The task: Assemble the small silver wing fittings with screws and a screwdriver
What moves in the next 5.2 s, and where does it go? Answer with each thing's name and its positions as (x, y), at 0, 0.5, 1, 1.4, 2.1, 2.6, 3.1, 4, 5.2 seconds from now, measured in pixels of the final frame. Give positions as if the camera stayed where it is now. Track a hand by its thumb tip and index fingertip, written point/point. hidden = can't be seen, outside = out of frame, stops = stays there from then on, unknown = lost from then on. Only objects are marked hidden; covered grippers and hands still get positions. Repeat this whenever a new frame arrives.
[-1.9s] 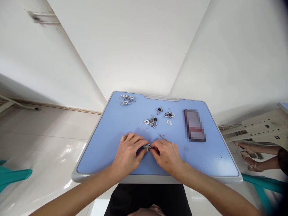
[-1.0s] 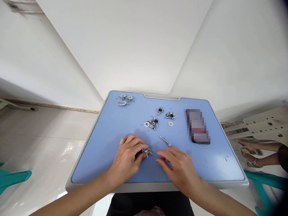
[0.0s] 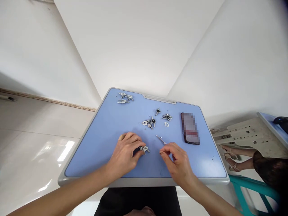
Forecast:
small clear-handled screwdriver: (162, 141) (162, 141) (162, 141) (162, 141) hidden hidden hidden (159, 151) (150, 147)
tiny silver screw: (160, 152) (146, 147) (145, 147) (146, 147) hidden hidden hidden hidden hidden
right hand: (163, 151)/(161, 155) (148, 147)/(147, 150) (148, 145)/(146, 150) (149, 145)/(146, 150) (149, 145)/(150, 150) (148, 145)/(152, 149) (146, 146)/(150, 150) (164, 150)/(161, 151) (157, 151)/(156, 148)

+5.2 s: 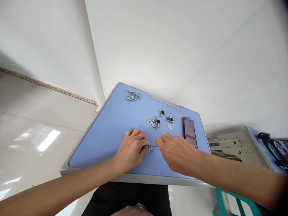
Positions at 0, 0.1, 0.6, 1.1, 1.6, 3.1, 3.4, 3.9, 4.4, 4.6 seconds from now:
small clear-handled screwdriver: (155, 146) (155, 147) (153, 148) (159, 147) (157, 147) (174, 151) stops
right hand: (162, 150)/(161, 148) (161, 149)/(162, 149) (157, 147)/(164, 146) (158, 150)/(162, 144) (159, 149)/(163, 147) (173, 150)/(173, 151) (167, 151)/(166, 149) (166, 141)/(165, 139) (164, 137)/(163, 139) (165, 138)/(163, 138)

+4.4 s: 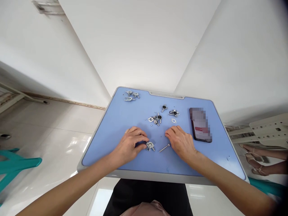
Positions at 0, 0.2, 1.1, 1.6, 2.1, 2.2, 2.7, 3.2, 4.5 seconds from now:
silver wing fitting: (150, 146) (151, 145) (150, 144) (150, 143) (149, 139) (149, 139) (150, 138) (149, 139) (147, 139)
left hand: (145, 144)/(149, 142) (145, 143)/(148, 144) (149, 143)/(151, 143) (148, 145)/(151, 141) (145, 141)/(149, 135) (146, 141)/(149, 135) (144, 139)/(148, 134) (141, 137)/(145, 136) (140, 136)/(144, 140)
right hand: (168, 133)/(168, 135) (169, 134)/(167, 134) (158, 143)/(157, 148) (160, 143)/(159, 143) (170, 136)/(167, 133) (170, 135)/(166, 134) (172, 134)/(168, 131) (169, 133)/(168, 136) (146, 135)/(149, 135)

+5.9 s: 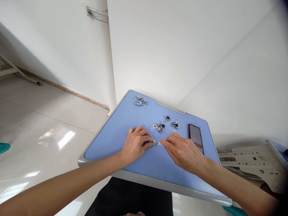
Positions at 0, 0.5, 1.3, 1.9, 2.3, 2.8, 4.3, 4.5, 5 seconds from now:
small clear-handled screwdriver: (159, 143) (158, 143) hidden hidden hidden hidden (153, 144) (153, 145) (161, 145)
right hand: (168, 145)/(164, 146) (171, 145)/(166, 147) (162, 146)/(162, 147) (160, 146)/(161, 141) (158, 141)/(162, 142) (158, 141)/(163, 142) (152, 145)/(154, 151) (154, 147)/(156, 151) (162, 146)/(159, 145)

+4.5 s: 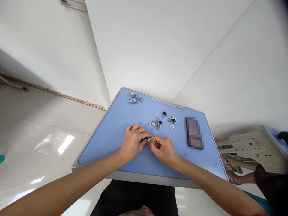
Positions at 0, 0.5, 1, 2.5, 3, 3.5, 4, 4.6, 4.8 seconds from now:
small clear-handled screwdriver: (151, 142) (159, 141) (161, 142) hidden hidden (152, 140) (154, 141) (158, 141) (158, 141)
right hand: (153, 144)/(155, 148) (160, 143)/(157, 142) (163, 142)/(159, 143) (158, 141)/(160, 143) (159, 140)/(157, 145) (155, 139)/(151, 143) (158, 143)/(158, 144) (164, 143)/(161, 141) (166, 143)/(162, 142)

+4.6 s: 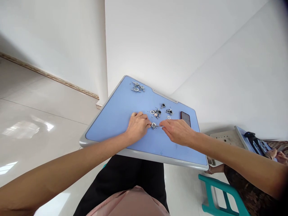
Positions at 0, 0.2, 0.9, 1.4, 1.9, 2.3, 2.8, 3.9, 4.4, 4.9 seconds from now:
right hand: (164, 128)/(161, 127) (166, 128)/(161, 128) (168, 129)/(163, 129) (159, 122)/(161, 127) (162, 124)/(162, 128) (160, 126)/(161, 126) (159, 125)/(161, 129) (163, 124)/(162, 129) (159, 121)/(161, 129) (158, 124)/(161, 128)

